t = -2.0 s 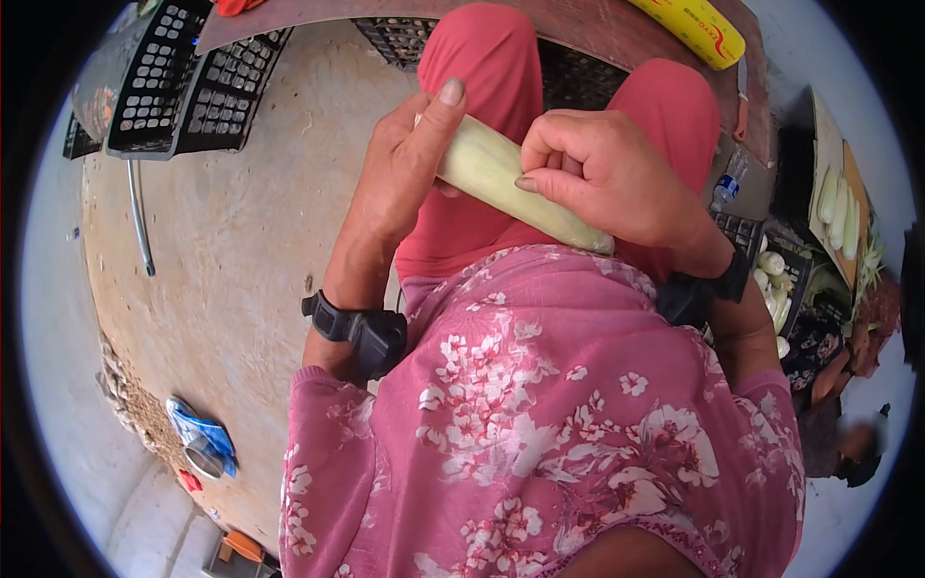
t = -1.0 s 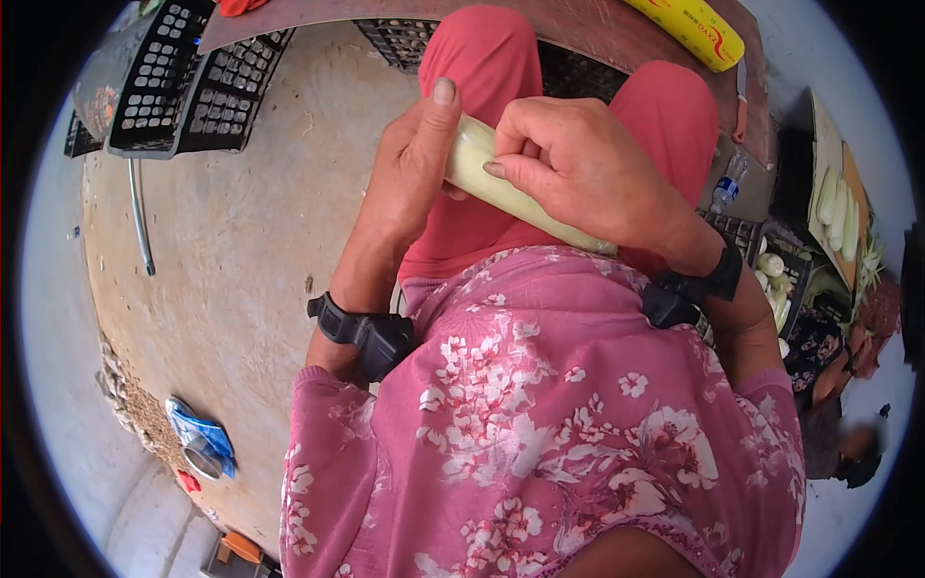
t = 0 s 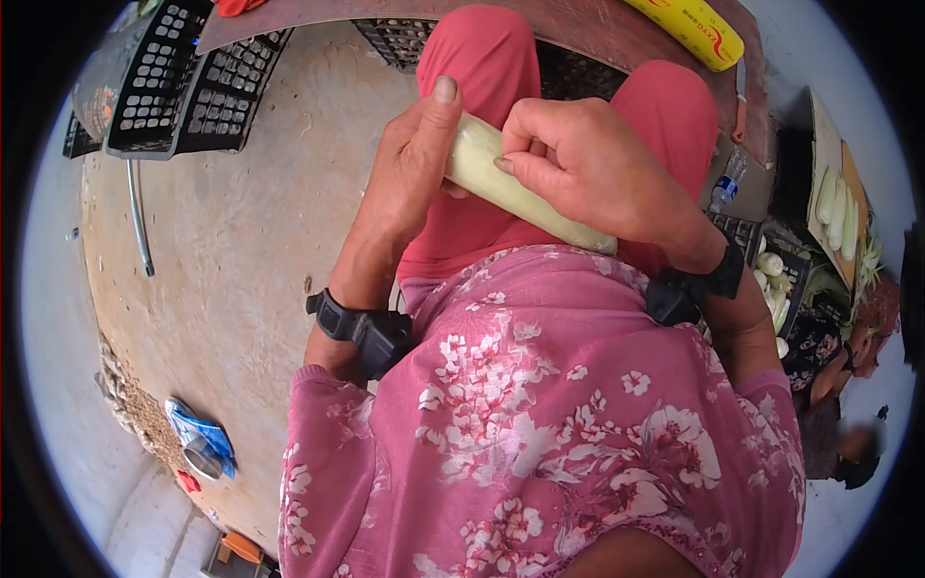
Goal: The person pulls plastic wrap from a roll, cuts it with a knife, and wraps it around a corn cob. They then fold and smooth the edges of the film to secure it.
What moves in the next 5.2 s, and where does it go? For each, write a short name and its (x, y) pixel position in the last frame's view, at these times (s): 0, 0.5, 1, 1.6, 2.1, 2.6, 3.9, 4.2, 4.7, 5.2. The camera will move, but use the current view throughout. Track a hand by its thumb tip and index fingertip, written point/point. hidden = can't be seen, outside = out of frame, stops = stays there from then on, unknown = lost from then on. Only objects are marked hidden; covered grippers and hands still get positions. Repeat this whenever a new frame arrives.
plastic-wrapped corn cob: (515, 188) (516, 186) (515, 185) (503, 197) (487, 196) (478, 194) (457, 221) (459, 222) (460, 217) (460, 211)
left hand: (441, 76)/(483, 134) (436, 78)/(483, 137) (434, 81)/(480, 135) (428, 93)/(473, 145) (404, 107)/(447, 151) (398, 111)/(440, 153) (443, 227)/(440, 204) (441, 224)/(435, 214) (429, 207)/(418, 202) (449, 232)/(440, 208)
right hand: (505, 159)/(519, 157) (508, 145)/(518, 146) (524, 152)/(514, 146) (510, 169)/(513, 166) (493, 169)/(499, 168) (480, 177)/(489, 167) (463, 219)/(468, 204) (471, 214)/(465, 205) (477, 215)/(479, 204) (479, 216)/(482, 206)

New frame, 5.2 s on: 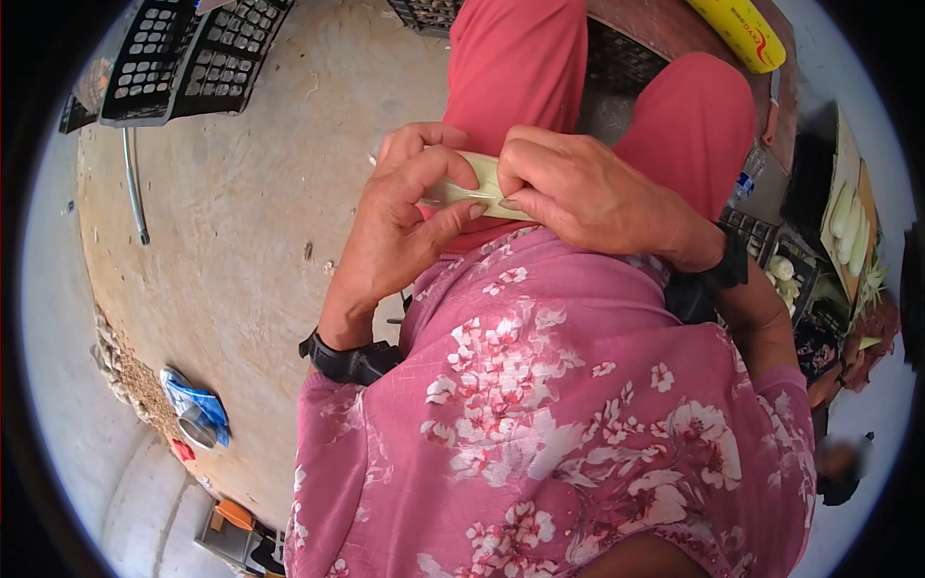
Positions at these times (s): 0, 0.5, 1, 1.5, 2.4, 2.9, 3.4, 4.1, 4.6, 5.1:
left hand: (475, 211)/(469, 185) (476, 202)/(464, 193) (476, 203)/(458, 197) (473, 214)/(454, 205) (457, 188)/(459, 174) (455, 186)/(460, 178) (465, 211)/(455, 192) (471, 218)/(459, 198) (460, 219)/(452, 199) (464, 215)/(452, 185)

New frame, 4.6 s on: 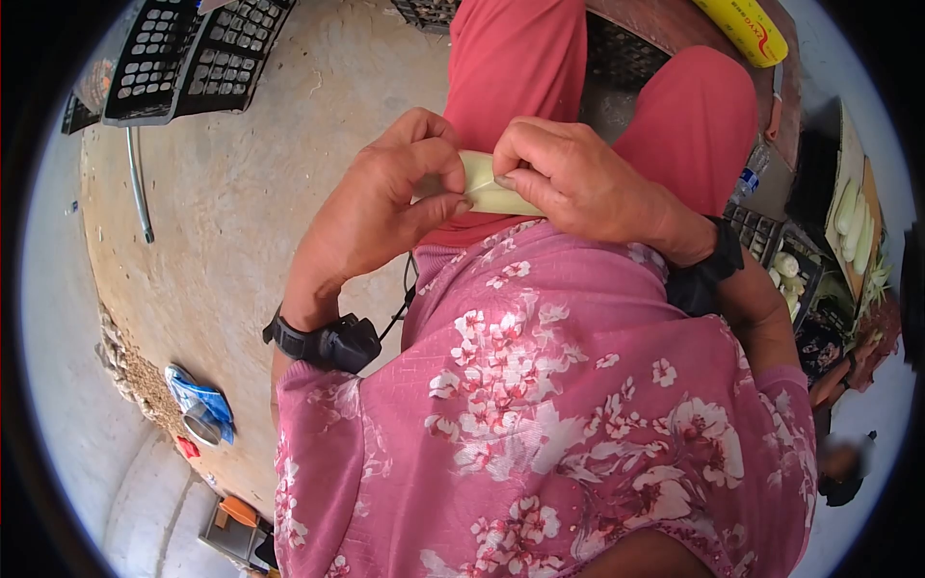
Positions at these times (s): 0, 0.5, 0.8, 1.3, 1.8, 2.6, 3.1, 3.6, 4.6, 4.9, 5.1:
left hand: (461, 212)/(452, 191) (465, 208)/(452, 178) (465, 200)/(457, 183) (470, 209)/(458, 195) (476, 207)/(476, 184) (458, 216)/(451, 193) (448, 187)/(422, 185) (443, 167)/(416, 172) (440, 165)/(436, 157) stops
right hand: (506, 177)/(510, 169) (506, 180)/(512, 171) (507, 179)/(515, 168) (505, 188)/(514, 177) (505, 185)/(516, 177) (503, 179)/(509, 171) (503, 168)/(510, 163) (500, 163)/(509, 156) (518, 155)/(529, 153) (524, 166)/(538, 160) (521, 177)/(535, 167)

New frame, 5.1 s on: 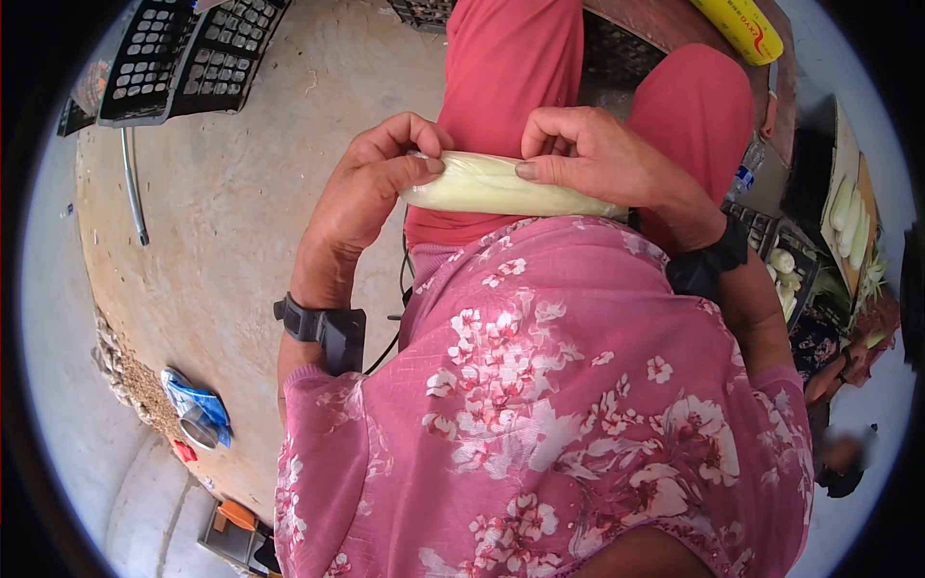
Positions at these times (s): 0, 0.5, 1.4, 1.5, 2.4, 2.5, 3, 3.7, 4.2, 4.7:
left hand: (434, 168)/(429, 157) (435, 169)/(433, 162) (433, 171)/(430, 161) (434, 173)/(431, 163) (433, 187)/(424, 172) (433, 189)/(422, 172) (434, 187)/(423, 170) (437, 186)/(426, 168) (449, 191)/(435, 173) (453, 201)/(440, 180)
right hand: (520, 173)/(534, 163) (529, 181)/(533, 176) (569, 183)/(572, 175) (568, 183)/(572, 175) (592, 190)/(603, 184) (591, 183)/(603, 180) (588, 181)/(601, 179) (604, 158)/(614, 161) (614, 143)/(624, 152) (596, 147)/(610, 146)

